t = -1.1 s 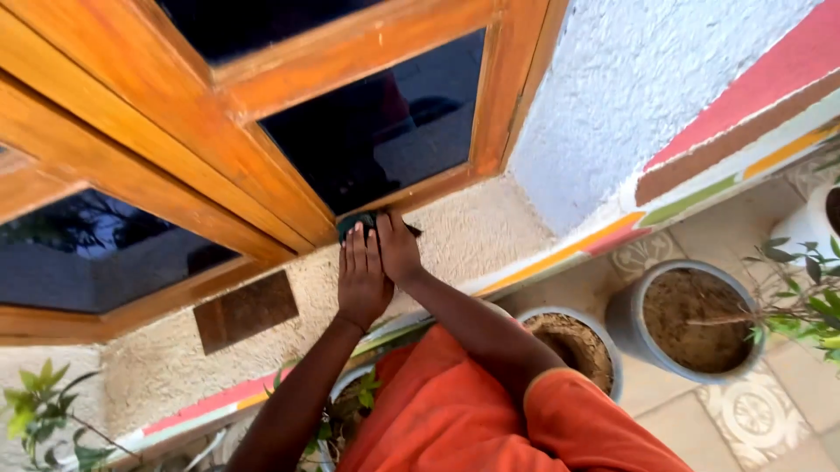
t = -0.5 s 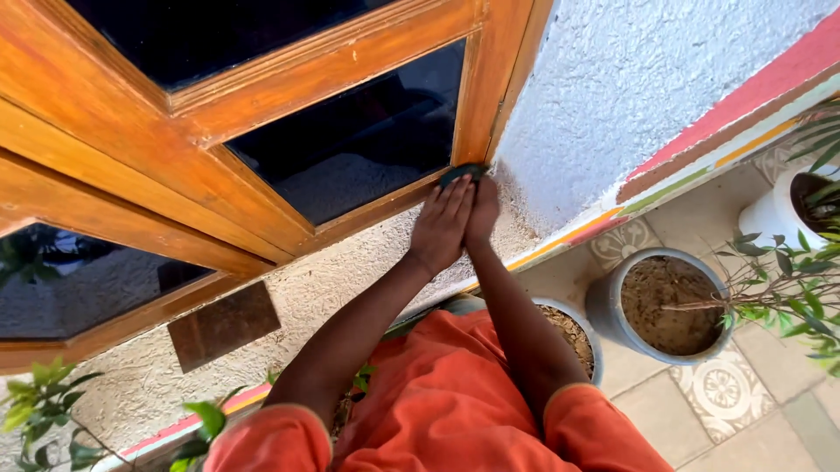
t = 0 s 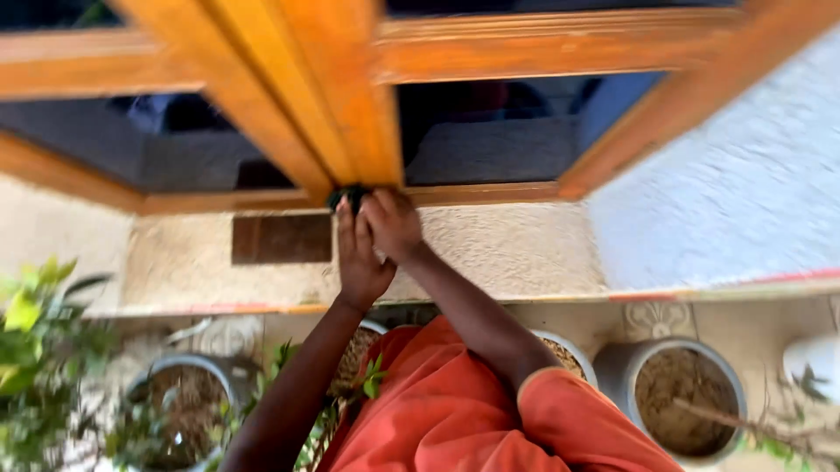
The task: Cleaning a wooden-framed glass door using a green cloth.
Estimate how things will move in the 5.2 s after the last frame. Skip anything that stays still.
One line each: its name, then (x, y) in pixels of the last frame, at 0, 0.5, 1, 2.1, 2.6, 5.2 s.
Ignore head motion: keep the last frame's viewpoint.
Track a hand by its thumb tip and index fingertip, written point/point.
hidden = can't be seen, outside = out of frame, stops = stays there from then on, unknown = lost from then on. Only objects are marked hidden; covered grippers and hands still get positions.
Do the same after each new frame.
dark green cloth: (348, 199) (262, 150) (324, 223) outside outside hidden
left hand: (390, 247)/(361, 208) (344, 191)/(283, 173) (382, 264)/(338, 233) (668, 86)/outside (656, 14)/outside unknown
right hand: (365, 213)/(367, 206) (279, 180)/(277, 160) (342, 243)/(336, 229) (655, 126)/(700, 81) (641, 50)/outside unknown

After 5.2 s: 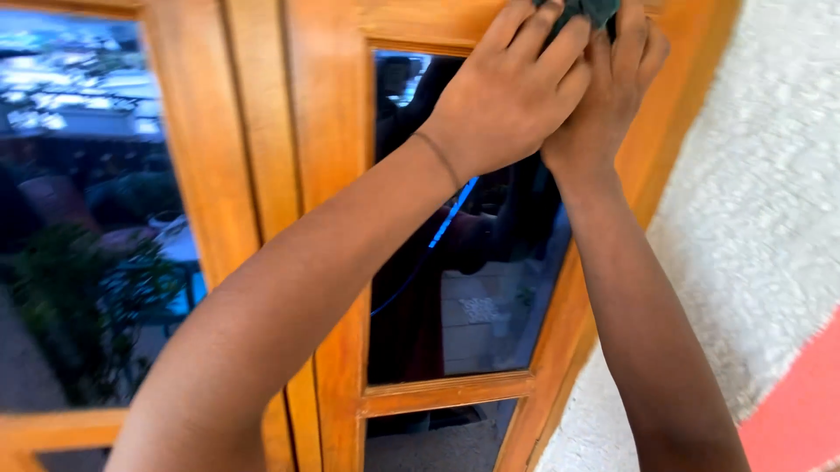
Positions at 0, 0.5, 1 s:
dark green cloth: (585, 13) (390, 78) (182, 147)

